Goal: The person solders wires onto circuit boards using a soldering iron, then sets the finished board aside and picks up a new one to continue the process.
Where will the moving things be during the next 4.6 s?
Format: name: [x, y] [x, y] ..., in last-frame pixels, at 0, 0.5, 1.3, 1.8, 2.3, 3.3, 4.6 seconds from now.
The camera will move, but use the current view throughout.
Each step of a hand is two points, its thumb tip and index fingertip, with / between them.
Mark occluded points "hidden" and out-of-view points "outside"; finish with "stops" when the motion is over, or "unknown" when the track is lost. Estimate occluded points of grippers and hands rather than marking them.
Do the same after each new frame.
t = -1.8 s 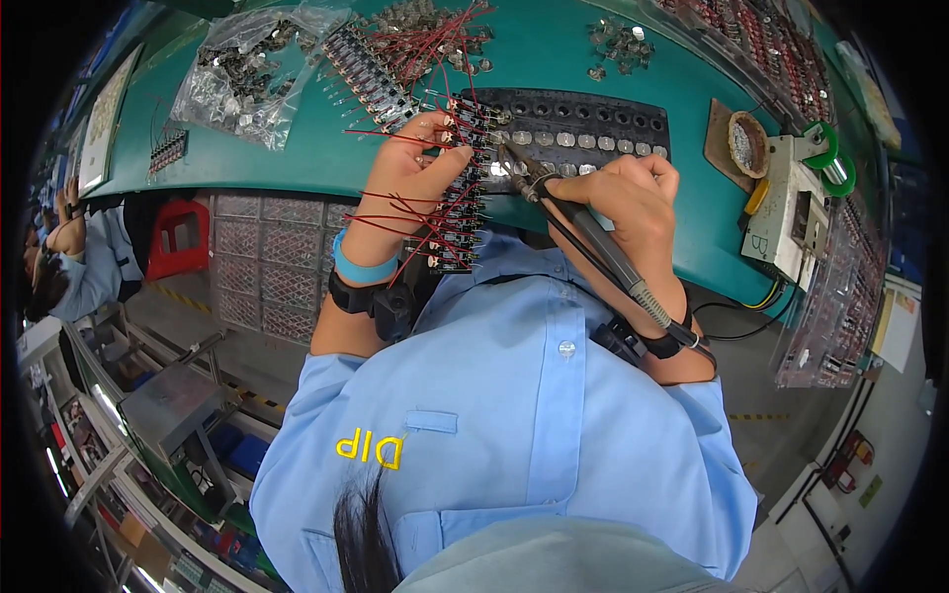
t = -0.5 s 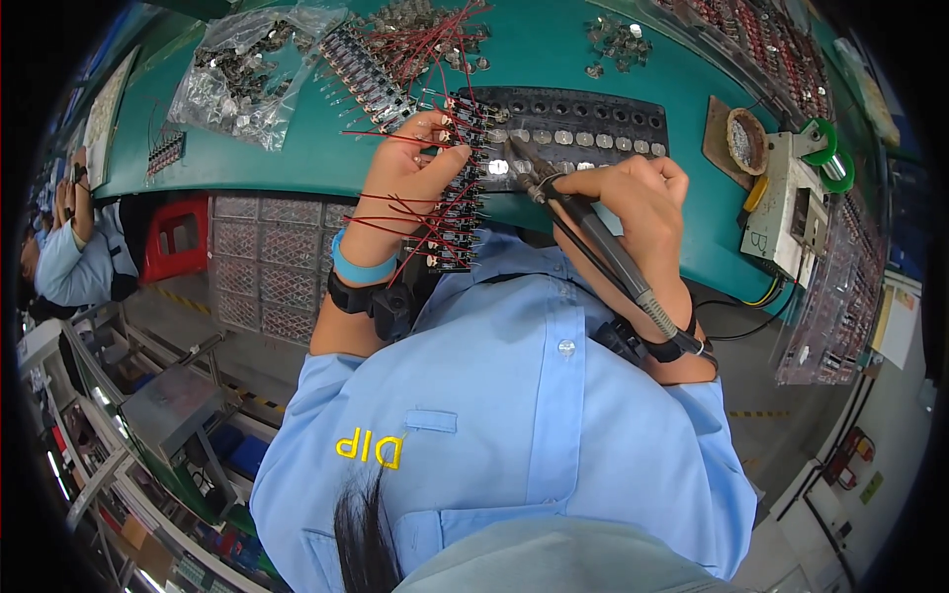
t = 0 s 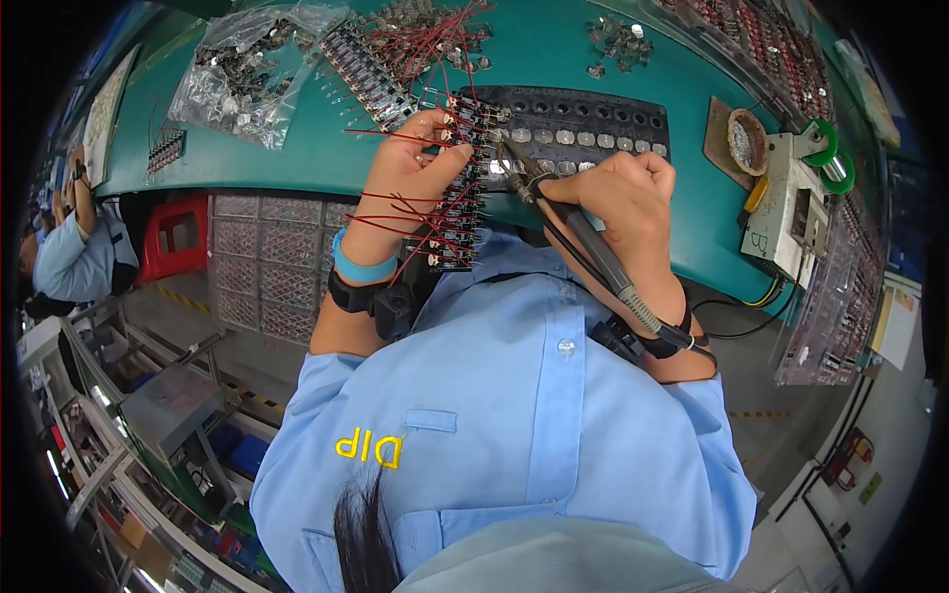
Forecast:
circuit board strip with red wires: [463, 179] [462, 180] [461, 178] [482, 160] stops
soldering iron: [583, 234] [587, 231] [620, 226] [630, 231] [612, 234] [595, 237] [599, 234]
left hand: [466, 147]/[460, 121] [467, 148]/[464, 125] [465, 146]/[463, 123] [489, 134]/[482, 106] stops
right hand: [550, 206]/[550, 196] [555, 207]/[556, 190] [588, 201]/[591, 182] [599, 208]/[606, 191] [580, 212]/[582, 195] [567, 208]/[565, 194] [569, 207]/[570, 193]

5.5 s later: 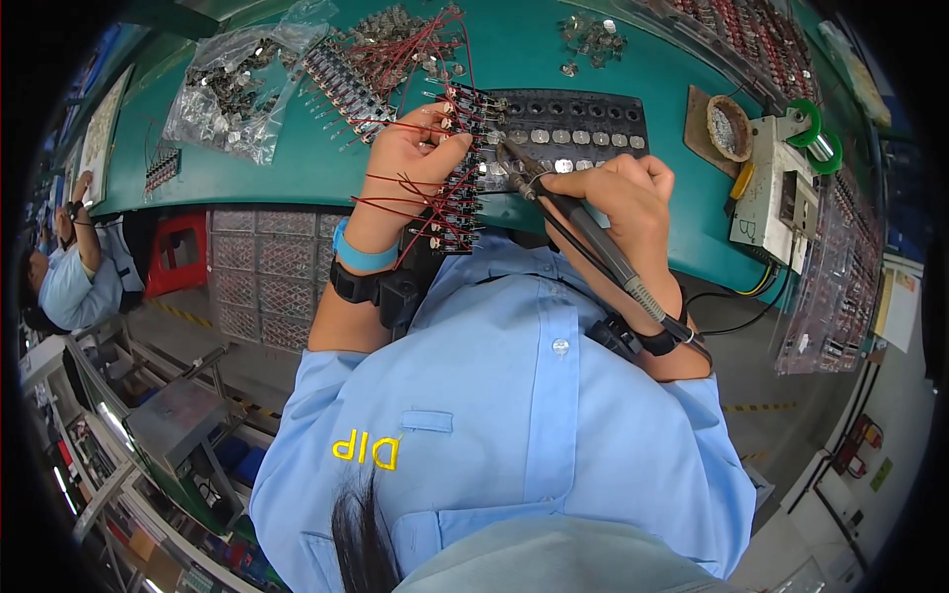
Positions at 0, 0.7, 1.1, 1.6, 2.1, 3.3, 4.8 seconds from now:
circuit board strip with red wires: [463, 168] [462, 168] [462, 167] [462, 169] [463, 163] [482, 150] hidden
soldering iron: [584, 227] [577, 229] [579, 228] [721, 205] [725, 213] [604, 231] [582, 240]
left hand: [468, 138]/[459, 110] [470, 137]/[464, 113] [469, 139]/[461, 112] [472, 137]/[462, 111] [468, 132]/[457, 98] [489, 120]/[472, 85] unknown
right hand: [552, 207]/[548, 185] [544, 205]/[542, 190] [546, 206]/[545, 191] [690, 168]/[705, 149] [705, 184]/[726, 164] [572, 208]/[576, 194] [562, 209]/[556, 202]

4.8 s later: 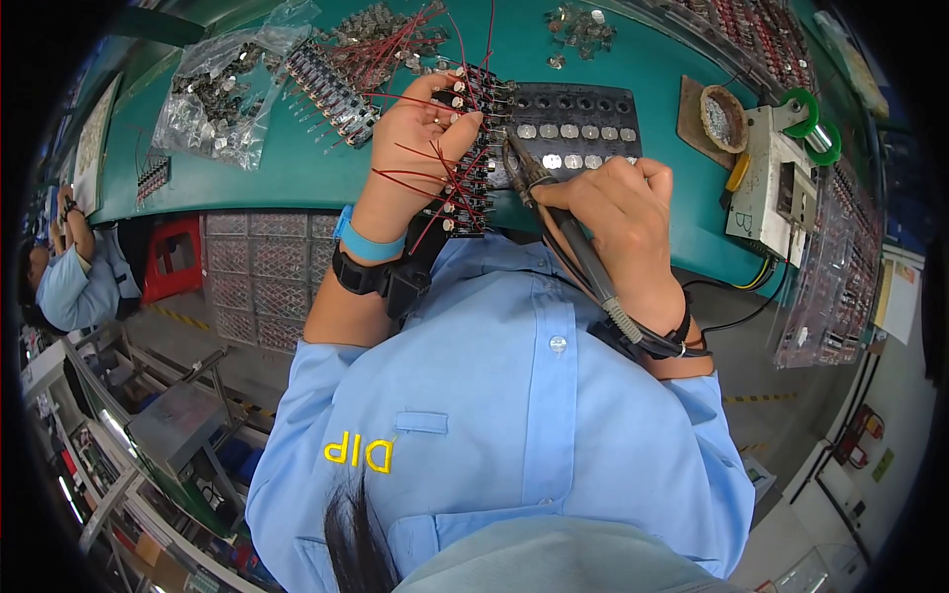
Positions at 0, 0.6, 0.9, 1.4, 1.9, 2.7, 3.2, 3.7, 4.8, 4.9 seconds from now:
circuit board strip with red wires: hidden [473, 149] [473, 149] [473, 149] [471, 148] [490, 135] stops
soldering iron: [572, 237] [573, 238] [572, 238] [651, 215] [743, 208] [635, 232] [610, 230] [604, 228] [593, 234] [594, 234]
right hand: [552, 205]/[545, 199] [550, 205]/[545, 201] [550, 204]/[545, 197] [622, 193]/[623, 166] [724, 175]/[739, 158] [605, 206]/[611, 187] [579, 206]/[579, 191] [574, 204]/[574, 189] [571, 204]/[566, 191] [571, 204]/[567, 191]

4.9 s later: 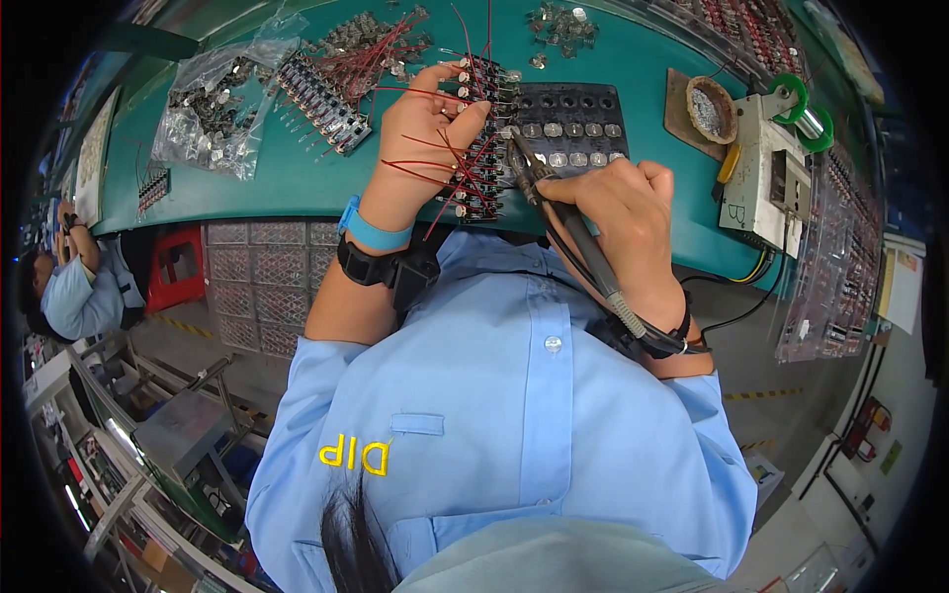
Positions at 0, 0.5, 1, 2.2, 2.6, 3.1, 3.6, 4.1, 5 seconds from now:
circuit board strip with red wires: [479, 136] [480, 138] [478, 135] hidden hidden [499, 123] stops
soldering iron: [580, 231] [687, 205] [724, 212] [611, 225] [615, 223] [621, 223] [621, 223] [635, 226] [614, 224]
right hand: [557, 202]/[550, 189] [655, 184]/[666, 154] [700, 180]/[720, 157] [578, 205]/[580, 181] [579, 200]/[579, 179] [583, 200]/[585, 174] [583, 201]/[586, 175] [600, 197]/[605, 172] [579, 200]/[582, 181]

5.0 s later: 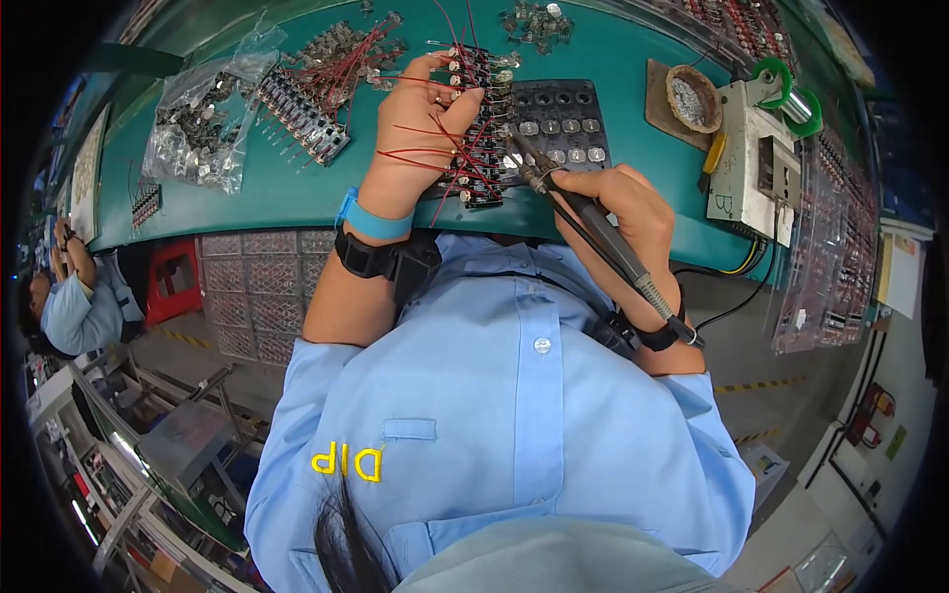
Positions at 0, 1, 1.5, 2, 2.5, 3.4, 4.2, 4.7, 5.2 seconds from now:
circuit board strip with red wires: [477, 125] [478, 125] [478, 124] [477, 125] [478, 124] [479, 123] [482, 99] [492, 104] [494, 106]
soldering iron: [595, 221] [641, 212] [717, 200] [599, 224] [586, 225] [696, 200] [678, 217] [619, 226] [610, 225]
right hand: [559, 198]/[560, 179] [608, 180]/[612, 158] [685, 167]/[700, 144] [562, 198]/[564, 176] [555, 199]/[555, 180] [661, 167]/[674, 142] [645, 183]/[663, 158] [582, 205]/[591, 181] [574, 206]/[581, 181]

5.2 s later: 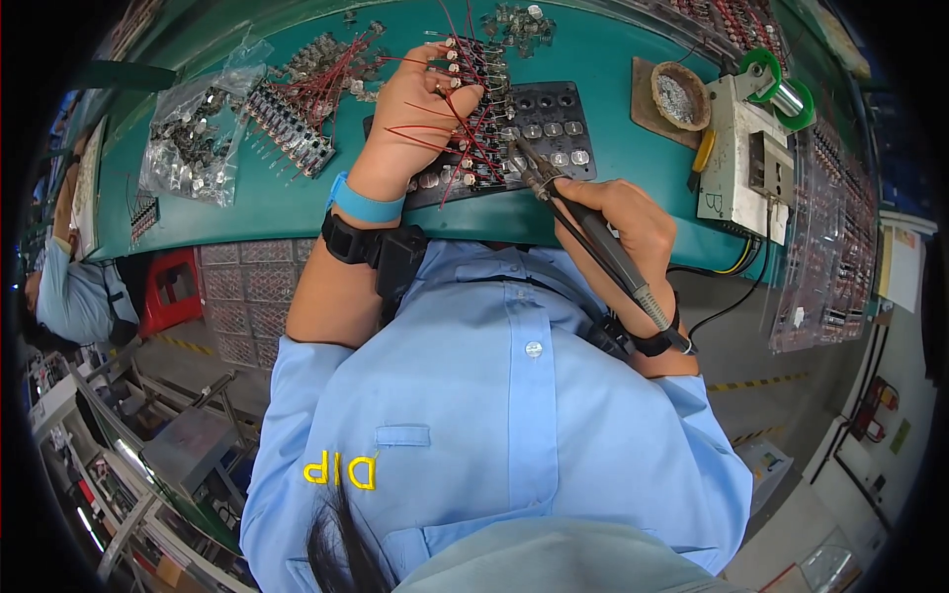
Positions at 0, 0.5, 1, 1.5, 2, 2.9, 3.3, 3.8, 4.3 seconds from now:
circuit board strip with red wires: [479, 111] [479, 112] [480, 112] [478, 113] [479, 112] [479, 111] [476, 111] [492, 94] [492, 95]
soldering iron: [595, 228] [588, 228] [592, 228] [592, 228] [596, 227] [700, 203] [704, 202] [653, 231] [614, 236]
left hand: [481, 91]/[450, 51] [482, 91]/[450, 51] [482, 92]/[450, 52] [482, 91]/[451, 53] [481, 91]/[451, 55] [481, 89]/[448, 52] [479, 92]/[448, 52] [495, 75]/[466, 32] [493, 77]/[468, 39]
right hand: [559, 211]/[563, 186] [557, 212]/[557, 186] [558, 211]/[560, 186] [558, 211]/[562, 186] [559, 204]/[563, 182] [670, 170]/[686, 147] [679, 172]/[694, 149] [620, 203]/[634, 177] [581, 211]/[588, 189]

